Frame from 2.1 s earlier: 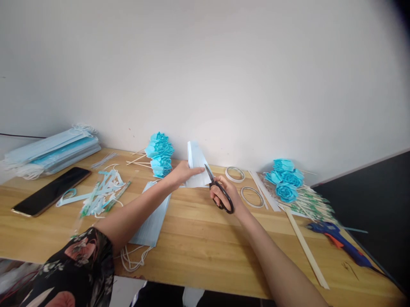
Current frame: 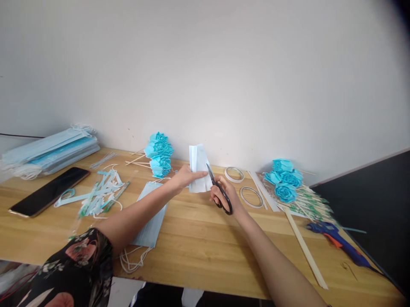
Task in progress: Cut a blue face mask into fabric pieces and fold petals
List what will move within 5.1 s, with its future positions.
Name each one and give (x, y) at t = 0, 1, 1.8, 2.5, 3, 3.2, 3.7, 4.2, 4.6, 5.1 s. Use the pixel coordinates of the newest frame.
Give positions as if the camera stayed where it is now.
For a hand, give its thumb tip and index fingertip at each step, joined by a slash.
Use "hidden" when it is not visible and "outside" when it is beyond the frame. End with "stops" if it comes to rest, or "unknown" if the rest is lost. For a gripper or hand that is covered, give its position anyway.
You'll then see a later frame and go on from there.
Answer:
left hand: (209, 174)/(206, 172) (205, 167)/(203, 166) (204, 166)/(202, 166) (208, 171)/(205, 170) (203, 165)/(204, 167) (201, 162)/(202, 161) (207, 169)/(204, 170) stops

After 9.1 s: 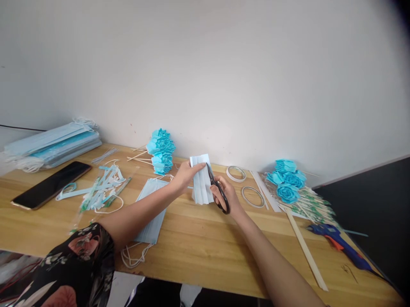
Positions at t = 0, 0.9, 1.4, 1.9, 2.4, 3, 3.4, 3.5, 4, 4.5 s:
light blue pleated mask fabric: (201, 179) (203, 183) (204, 183) (204, 183) (203, 182) (205, 186) (205, 186) (205, 186) (206, 187) (205, 190)

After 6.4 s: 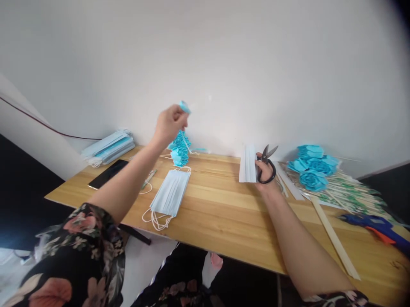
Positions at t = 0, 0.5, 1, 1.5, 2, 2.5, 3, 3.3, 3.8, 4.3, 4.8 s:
light blue pleated mask fabric: (248, 164) (240, 168) (238, 170) (237, 169) (237, 169) (236, 169) (226, 175) (209, 164) (218, 172) stops
black-handled scissors: (266, 165) (252, 166) (249, 166) (249, 166) (251, 166) (250, 165) (243, 165) (237, 171) (240, 180) (246, 169) (246, 169)
trimmed mask edge strips with ear loops: (185, 115) (150, 163) hidden hidden hidden hidden hidden hidden hidden hidden hidden
pile of mask scraps: (147, 181) (147, 181) (139, 175) (149, 171) (149, 174) stops
blue face masks with white ear loops: (170, 193) (170, 193) (170, 193) (170, 193) (170, 193) (182, 189) stops
left hand: (187, 117)/(187, 119) (150, 159)/(149, 158) (154, 174)/(155, 165) (163, 168)/(161, 156) (177, 187)/(182, 180) (190, 191)/(195, 184) (221, 167)/(225, 165) (208, 156)/(209, 154) (218, 163)/(219, 161) (215, 164)/(216, 167) (208, 161)/(204, 170)
right hand: (255, 160)/(257, 155) (245, 163)/(247, 158) (242, 165)/(244, 159) (242, 165)/(244, 159) (244, 164)/(243, 159) (242, 164)/(242, 158) (233, 164)/(230, 160) (232, 175)/(232, 165) (239, 170)/(243, 176) (229, 161)/(230, 172) (237, 161)/(240, 174)

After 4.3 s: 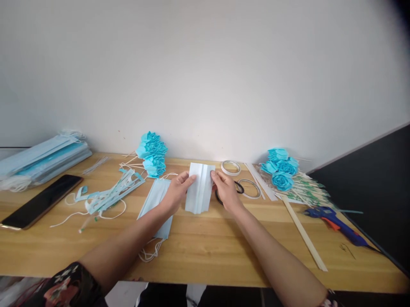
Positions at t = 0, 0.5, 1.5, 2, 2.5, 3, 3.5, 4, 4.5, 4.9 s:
light blue pleated mask fabric: (200, 188) (202, 186) (198, 192) (194, 184) (200, 178) (200, 178) (196, 176) (195, 174) (194, 173) (198, 177)
left hand: (197, 176)/(198, 178) (189, 172)/(184, 183) (183, 170)/(181, 180) (180, 167)/(180, 174) (191, 173)/(195, 173) (187, 172)/(188, 179) (184, 170)/(185, 177) (186, 172)/(189, 175) (185, 169)/(187, 174) (187, 172)/(188, 180)
right hand: (212, 171)/(213, 183) (220, 171)/(224, 184) (218, 172)/(218, 182) (214, 172)/(207, 182) (213, 173)/(218, 185) (213, 173)/(221, 187) (210, 174)/(210, 187) (210, 174)/(215, 187) (208, 175)/(211, 186) (207, 177)/(208, 186)

